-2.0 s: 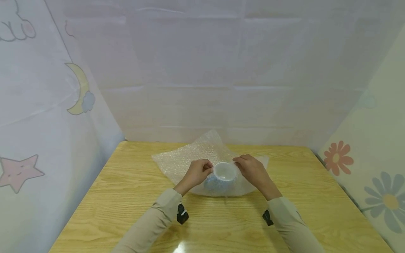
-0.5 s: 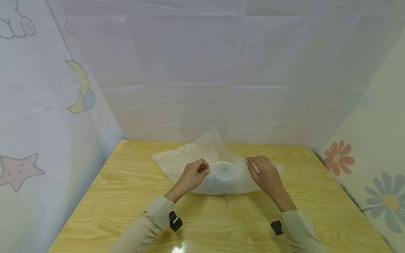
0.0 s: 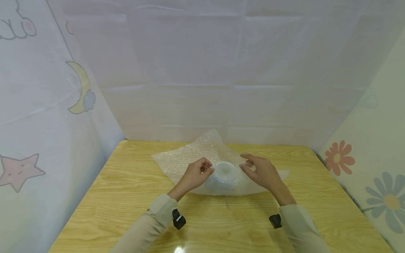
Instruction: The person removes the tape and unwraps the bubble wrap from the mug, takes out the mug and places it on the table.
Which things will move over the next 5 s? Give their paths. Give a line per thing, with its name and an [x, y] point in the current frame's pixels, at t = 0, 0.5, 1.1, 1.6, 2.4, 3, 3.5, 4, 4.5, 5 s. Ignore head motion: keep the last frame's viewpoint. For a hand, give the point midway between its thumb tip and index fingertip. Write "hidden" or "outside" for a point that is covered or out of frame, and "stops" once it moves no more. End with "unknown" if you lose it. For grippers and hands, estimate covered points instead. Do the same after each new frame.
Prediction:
bubble wrap sheet: [215, 166] [215, 166] [216, 167] [216, 167] [216, 168] [217, 169] [217, 171] [218, 173] [219, 178] [219, 178]
left hand: [218, 169] [219, 169] [219, 171] [216, 170] [215, 174] [215, 182] [215, 192] [213, 206] [214, 218] [213, 210]
right hand: [245, 162] [244, 168] [248, 171] [252, 172] [257, 177] [258, 186] [261, 194] [264, 203] [264, 214] [263, 213]

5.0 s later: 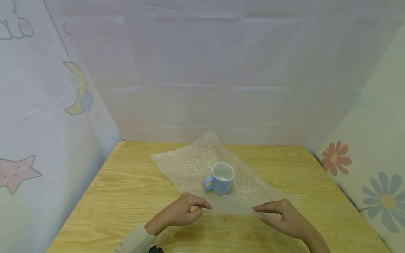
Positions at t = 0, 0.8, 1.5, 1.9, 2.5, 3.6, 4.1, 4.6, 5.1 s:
bubble wrap sheet: [218, 179] [219, 182] [222, 194] stops
right hand: [261, 213] [259, 211] [262, 215] [260, 218] [262, 221] [256, 214] [253, 213] [252, 214] unknown

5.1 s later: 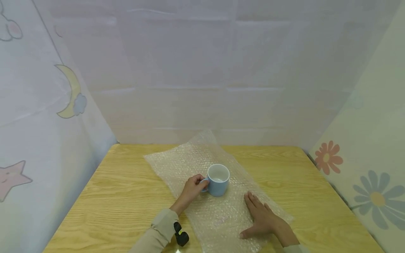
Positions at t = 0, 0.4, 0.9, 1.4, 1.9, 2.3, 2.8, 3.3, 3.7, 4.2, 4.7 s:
light blue mug: [218, 180] [218, 180] [218, 180] [217, 179] [214, 180] [210, 179] [201, 174] [190, 174] [183, 173] [176, 175] [168, 177]
left hand: [211, 184] [211, 184] [210, 184] [210, 182] [206, 181] [202, 180] [192, 177] [180, 177] [172, 177] [165, 178] [158, 181]

